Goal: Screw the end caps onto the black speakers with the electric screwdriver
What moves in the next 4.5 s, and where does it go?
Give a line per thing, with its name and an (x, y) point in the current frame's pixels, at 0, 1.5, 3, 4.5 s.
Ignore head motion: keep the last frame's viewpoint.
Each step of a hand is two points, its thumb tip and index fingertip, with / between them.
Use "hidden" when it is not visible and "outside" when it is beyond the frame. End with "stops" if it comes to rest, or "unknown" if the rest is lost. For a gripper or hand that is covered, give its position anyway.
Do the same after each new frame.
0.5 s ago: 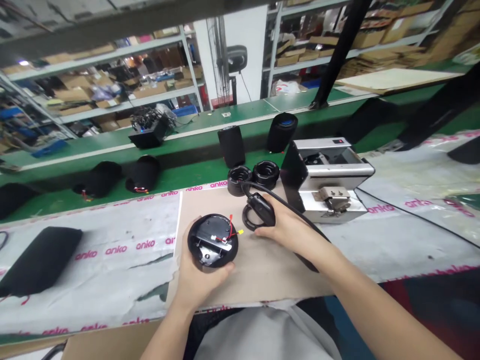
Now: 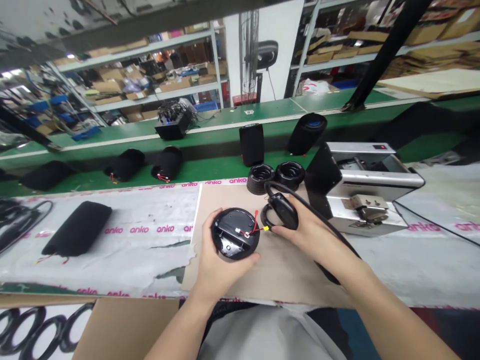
black electric screwdriver: (283, 210) (329, 233) (258, 213) (300, 217)
black cylindrical speaker: (235, 235) (247, 239) (218, 244) (252, 238)
black ring end cap: (273, 216) (273, 216) hidden (256, 223)
left hand: (254, 251)/(220, 211) (269, 255)/(220, 220) (237, 255)/(201, 222) (271, 262)/(223, 206)
right hand: (274, 222)/(274, 192) (290, 230)/(296, 206) (266, 228)/(257, 209) (263, 242)/(267, 204)

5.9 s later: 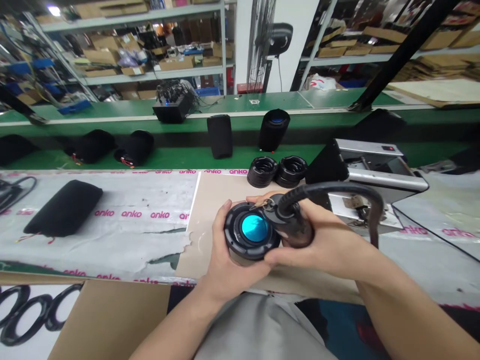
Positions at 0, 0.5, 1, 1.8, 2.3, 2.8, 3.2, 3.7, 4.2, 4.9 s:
black electric screwdriver: (291, 222) (302, 225) (296, 222) (297, 225) (389, 218) hidden outside outside hidden hidden
black cylindrical speaker: (251, 235) (254, 233) (253, 232) (253, 231) (252, 235) (316, 237) (337, 233) (338, 238) (339, 237) (335, 237)
black ring end cap: (252, 229) (254, 228) (253, 227) (254, 226) (252, 232) (315, 234) (336, 230) (338, 235) (340, 235) (336, 235)
left hand: (280, 260)/(230, 201) (276, 260)/(232, 200) (278, 259)/(233, 199) (270, 260)/(247, 203) (275, 260)/(249, 205) (333, 256)/(312, 206) (363, 256)/(331, 202) (364, 266)/(331, 207) (373, 270)/(336, 209) (362, 268)/(326, 208)
right hand: (265, 256)/(259, 198) (262, 258)/(267, 207) (262, 251)/(264, 204) (261, 245)/(267, 207) (333, 215)/(331, 190) unknown

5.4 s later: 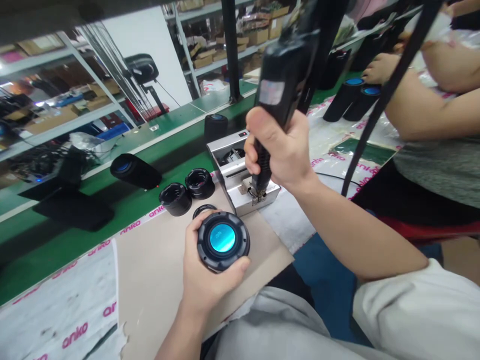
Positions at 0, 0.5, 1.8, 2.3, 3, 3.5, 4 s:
black electric screwdriver: (276, 110) (287, 106) hidden (305, 106) (291, 105) (296, 109) (276, 138)
right hand: (244, 102)/(257, 133) (259, 106)/(262, 134) unknown

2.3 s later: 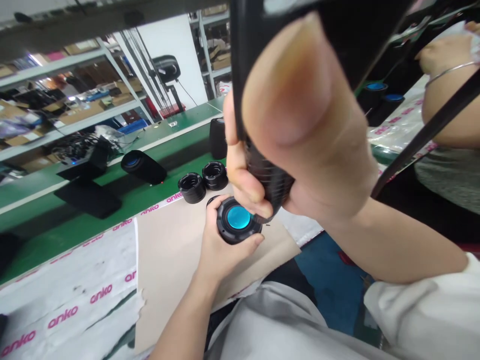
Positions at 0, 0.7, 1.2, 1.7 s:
black electric screwdriver: (329, 96) (314, 99) (319, 103) (297, 130)

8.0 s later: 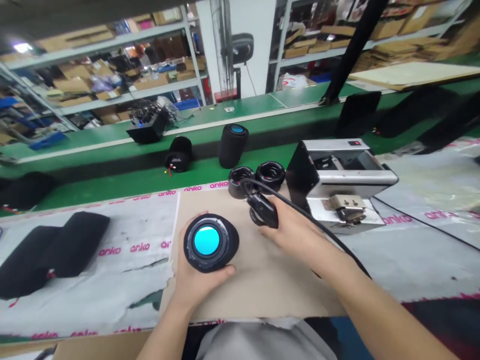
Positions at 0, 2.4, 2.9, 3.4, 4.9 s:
black electric screwdriver: (262, 208) hidden (278, 237) (280, 281) (288, 243)
black cylindrical speaker: (211, 243) hidden (238, 256) (241, 263) (241, 256)
black ring end cap: (257, 216) hidden (249, 242) (244, 252) (244, 248)

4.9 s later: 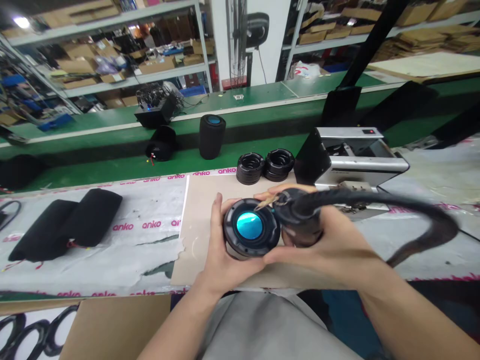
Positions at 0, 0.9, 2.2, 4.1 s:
black cylindrical speaker: (251, 231) (249, 229) (323, 223) (316, 220)
black ring end cap: (251, 227) (249, 225) (322, 220) (317, 217)
left hand: (276, 261)/(219, 194) (280, 263)/(230, 190) (348, 248)/(316, 191) (346, 247)/(304, 190)
right hand: (261, 254)/(263, 193) (266, 254)/(249, 197) unknown

